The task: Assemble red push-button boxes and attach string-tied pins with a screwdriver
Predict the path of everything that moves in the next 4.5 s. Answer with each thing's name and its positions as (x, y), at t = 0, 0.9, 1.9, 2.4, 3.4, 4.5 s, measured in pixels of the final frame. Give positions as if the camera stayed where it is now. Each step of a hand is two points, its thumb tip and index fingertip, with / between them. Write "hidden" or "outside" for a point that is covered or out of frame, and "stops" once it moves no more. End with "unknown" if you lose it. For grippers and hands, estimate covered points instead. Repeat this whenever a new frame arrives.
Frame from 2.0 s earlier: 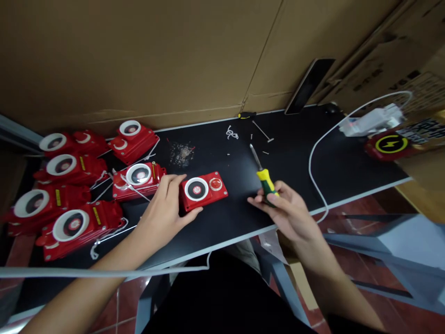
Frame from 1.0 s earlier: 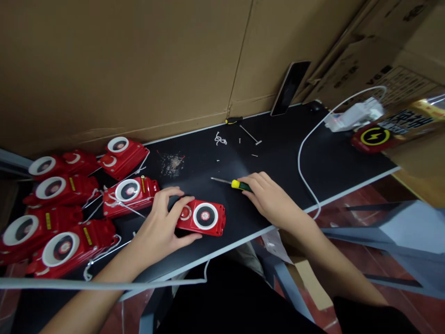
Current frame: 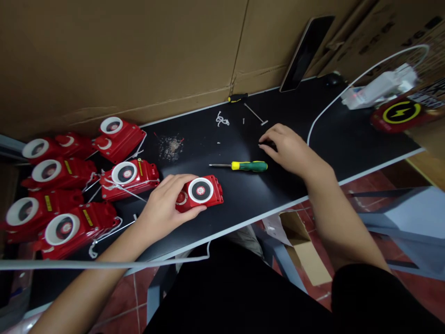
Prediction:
green and yellow screwdriver: (239, 166) (239, 166) (239, 166) (274, 161) (244, 177) (222, 181)
small metal screw: (261, 143) (219, 190) hidden hidden hidden hidden
right hand: (261, 146)/(258, 146) (224, 192)/(219, 197) (243, 185)/(236, 174) (279, 159)/(276, 149) (259, 175)/(252, 158) (232, 188)/(218, 183)

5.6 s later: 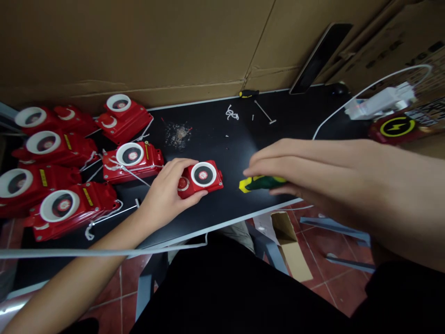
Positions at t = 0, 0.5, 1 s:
green and yellow screwdriver: (256, 183) (254, 171) (247, 169)
right hand: (278, 191)/(250, 197) (276, 181)/(250, 170) (266, 176)/(245, 170)

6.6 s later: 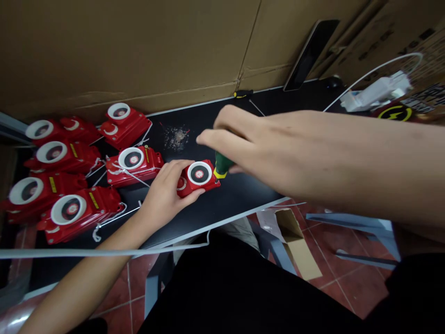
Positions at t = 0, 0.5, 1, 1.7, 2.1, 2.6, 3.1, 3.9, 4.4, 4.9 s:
red push-button box: (198, 177) (198, 176) (197, 180) (197, 180) (195, 185) stops
green and yellow screwdriver: hidden (218, 162) (222, 157) (226, 152) (226, 152) (226, 152) (226, 152) (226, 152) (232, 156) (244, 138)
small metal screw: hidden hidden (247, 115) (247, 115) (245, 117) (230, 132) (204, 158) (203, 165) hidden hidden
left hand: (201, 187)/(195, 166) (201, 187)/(195, 166) (199, 190)/(194, 168) (200, 189)/(196, 166) (200, 194)/(197, 169) (197, 194)/(200, 174) (198, 196)/(198, 177) (200, 195)/(199, 176) (196, 198)/(204, 173) (197, 198)/(203, 173)

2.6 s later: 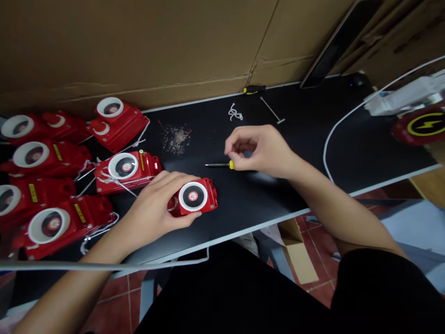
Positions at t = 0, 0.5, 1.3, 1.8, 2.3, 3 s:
green and yellow screwdriver: (231, 164) (231, 164) (231, 164) (238, 164) (262, 162) (231, 161)
small metal screw: (238, 137) (208, 173) (205, 181) hidden hidden hidden
right hand: (227, 161)/(227, 158) (209, 177)/(210, 178) (214, 188)/(209, 187) (253, 172)/(247, 161) (287, 146)/(269, 130) (240, 151)/(229, 132)

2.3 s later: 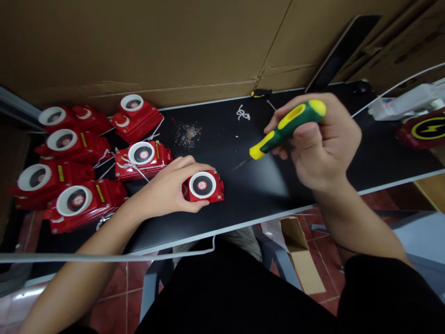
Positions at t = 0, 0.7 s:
green and yellow screwdriver: (271, 141) (243, 142)
right hand: (293, 126)/(277, 118) (252, 132)/(240, 122)

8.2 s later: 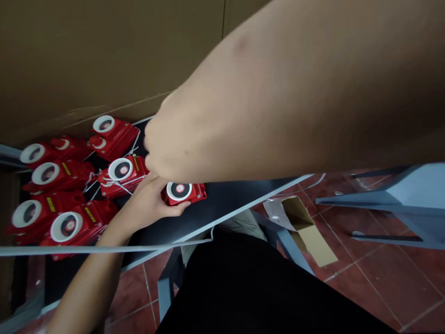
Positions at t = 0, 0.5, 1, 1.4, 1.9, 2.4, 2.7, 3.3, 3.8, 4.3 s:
red push-button box: (184, 192) (185, 191) (185, 190) (185, 186) (185, 186) (178, 176) (174, 174) (175, 172) (181, 176) (178, 177)
green and yellow screwdriver: hidden hidden (226, 119) (230, 150) stops
tiny metal fastener: hidden hidden hidden (208, 134) (208, 134) (209, 136) (214, 127) (202, 158) (216, 139) (224, 128)
left hand: (187, 199)/(187, 180) (187, 199)/(188, 183) (190, 200)/(189, 177) (191, 196)/(185, 171) (184, 197)/(185, 170) (179, 189)/(166, 162) (175, 189)/(159, 161) (180, 185)/(159, 162) (182, 189)/(174, 162) (175, 187)/(171, 161)

